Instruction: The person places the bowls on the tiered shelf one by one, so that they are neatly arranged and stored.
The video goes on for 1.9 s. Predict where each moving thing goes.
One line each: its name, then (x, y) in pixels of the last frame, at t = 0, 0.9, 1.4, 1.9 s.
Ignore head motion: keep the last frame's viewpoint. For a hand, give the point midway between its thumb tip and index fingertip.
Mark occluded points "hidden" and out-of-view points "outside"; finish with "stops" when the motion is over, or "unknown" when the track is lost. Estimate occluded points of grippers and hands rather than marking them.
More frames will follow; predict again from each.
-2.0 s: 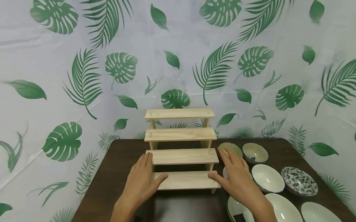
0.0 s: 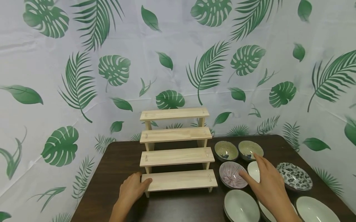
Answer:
right hand: (249, 162) (268, 172) (278, 178) (289, 189)

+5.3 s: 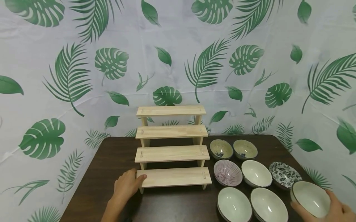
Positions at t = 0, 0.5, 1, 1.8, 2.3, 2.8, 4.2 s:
white bowl with dark rim and red motif: (310, 199) (300, 189) (286, 182) (269, 173) (258, 167) (248, 159) (213, 149)
right hand: (317, 201) (303, 189) (288, 179) (271, 168) (260, 163) (248, 155) (214, 145)

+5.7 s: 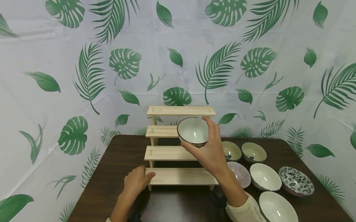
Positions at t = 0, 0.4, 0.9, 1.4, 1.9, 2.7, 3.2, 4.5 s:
white bowl with dark rim and red motif: (194, 132) (187, 127) (186, 118) (183, 112) (172, 105) (164, 102) stops
right hand: (194, 129) (188, 124) (187, 115) (184, 108) (174, 101) (165, 99) (164, 98) (168, 104)

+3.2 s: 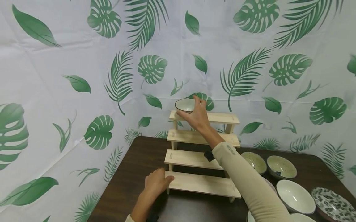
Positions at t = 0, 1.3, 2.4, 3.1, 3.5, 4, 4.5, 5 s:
right hand: (187, 103) (190, 109) (204, 129) (212, 138) (220, 145) (231, 151) (237, 156) (240, 163)

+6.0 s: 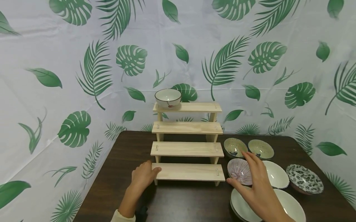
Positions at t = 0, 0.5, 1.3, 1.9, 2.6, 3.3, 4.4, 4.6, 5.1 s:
cream-white bowl with thin dark rim: (289, 206) (289, 206) (289, 206) (289, 206) (289, 206) (289, 206) (279, 205) stops
right hand: (236, 163) (243, 168) (254, 177) (265, 183) (281, 191) (283, 200) (283, 206) (282, 205) (286, 206)

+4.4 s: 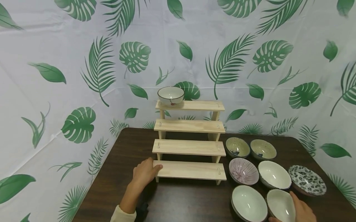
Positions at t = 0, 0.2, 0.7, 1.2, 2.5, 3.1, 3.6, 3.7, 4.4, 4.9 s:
cream-white bowl with thin dark rim: (281, 207) (281, 206) (283, 206) (287, 205) (284, 196) (278, 191) (272, 186) (271, 186) (264, 179) (258, 172)
right hand: (284, 206) (283, 206) (287, 206) (290, 206) (284, 193) (279, 185) (273, 180) (272, 179) (266, 173) (257, 166)

